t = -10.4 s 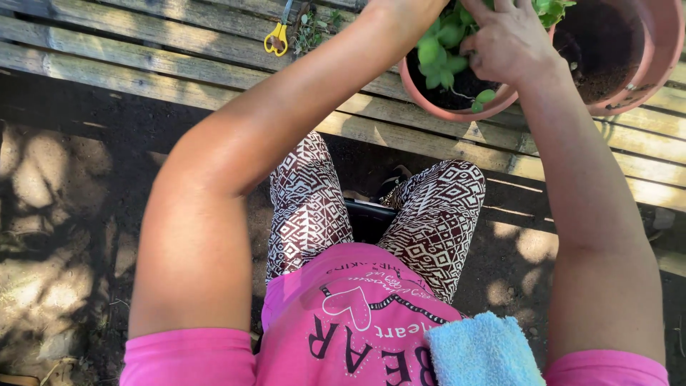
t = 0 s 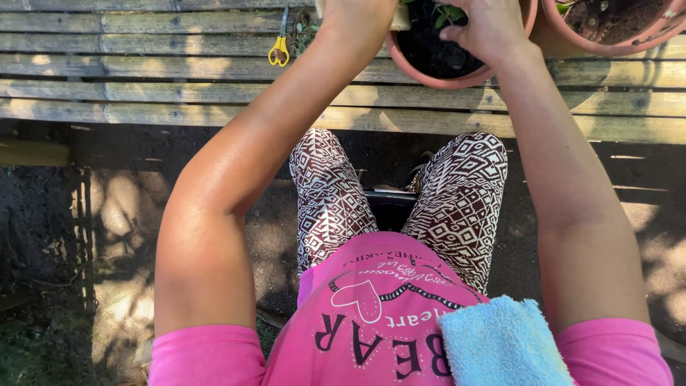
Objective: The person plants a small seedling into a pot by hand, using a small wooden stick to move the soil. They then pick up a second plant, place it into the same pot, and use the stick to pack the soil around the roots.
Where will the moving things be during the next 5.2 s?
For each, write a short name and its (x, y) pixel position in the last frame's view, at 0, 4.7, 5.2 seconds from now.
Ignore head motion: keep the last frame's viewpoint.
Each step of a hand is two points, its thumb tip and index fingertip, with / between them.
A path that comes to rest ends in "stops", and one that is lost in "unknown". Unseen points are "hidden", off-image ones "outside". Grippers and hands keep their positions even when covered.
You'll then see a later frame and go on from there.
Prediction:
green leafy plant: (442, 11) outside outside
right hand: (443, 33)/(442, 0) outside unknown

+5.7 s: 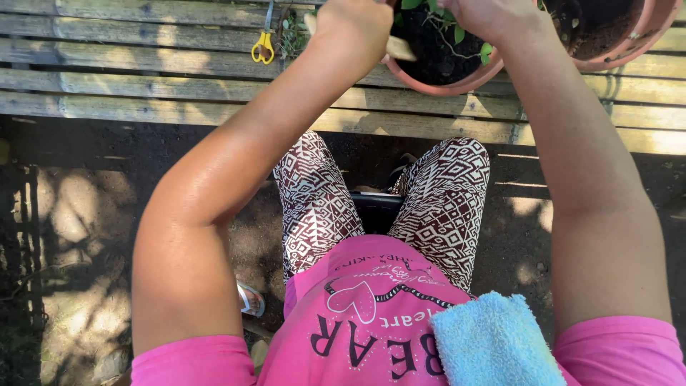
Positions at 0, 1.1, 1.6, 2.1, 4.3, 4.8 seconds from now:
flat wooden stick: (362, 36) (374, 52) (390, 84) (419, 70) (410, 68) (347, 37)
green leafy plant: (446, 13) hidden hidden (430, 22) hidden (436, 4)
left hand: (381, 54)/(374, 33) (389, 68)/(390, 46) (409, 99)/(413, 92) (424, 72)/(413, 65) (421, 72)/(404, 79) (374, 61)/(376, 40)

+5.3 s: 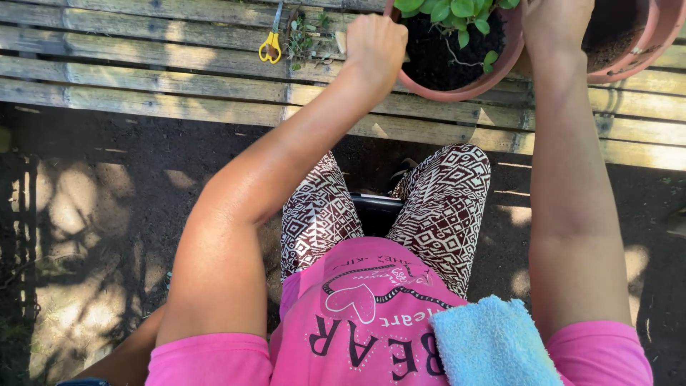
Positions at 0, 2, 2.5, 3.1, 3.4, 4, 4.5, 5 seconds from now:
flat wooden stick: (359, 47) hidden (356, 9) (345, 3) (336, 16) (360, 37) (373, 53) (353, 51)
terracotta pot with soil: (454, 41) (454, 41) (454, 41) (438, 23) (423, 33) (416, 32) stops
nearly empty terracotta pot: (615, 30) (608, 29) (652, 39) (658, 30) stops
right hand: outside (562, 15)/(513, 36) outside (466, 56)/(473, 43) (464, 48)/(465, 19) (444, 27)/outside (425, 30)/outside (426, 31)/outside

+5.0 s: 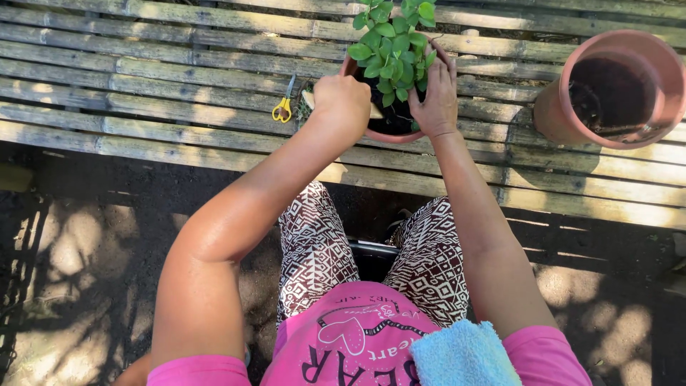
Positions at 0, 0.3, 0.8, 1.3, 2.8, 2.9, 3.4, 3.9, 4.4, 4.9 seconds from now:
flat wooden stick: (343, 105) (339, 117) (344, 116) (330, 91) (326, 68) (326, 76) (331, 64) (327, 90) (337, 98) (387, 119)
green leafy plant: (394, 47) (394, 47) (394, 47) (394, 47) (394, 47) (394, 47) (394, 47) (394, 47) (394, 47) (398, 65)
left hand: (353, 116)/(354, 109) (353, 123)/(353, 118) (363, 124)/(347, 118) (346, 94)/(347, 92) (338, 76)/(341, 61) (338, 78)/(342, 59) (349, 84)/(349, 75) (339, 100)/(335, 87) (348, 107)/(342, 94) (383, 133)/(386, 129)
right hand: (409, 88)/(427, 51) (410, 91)/(425, 43) (409, 81)/(419, 56) (417, 74)/(424, 55) (420, 72)/(430, 49) (421, 72)/(429, 50) (419, 74)/(426, 51) (424, 78)/(431, 37) (417, 117)/(431, 104) (432, 72)/(436, 68)

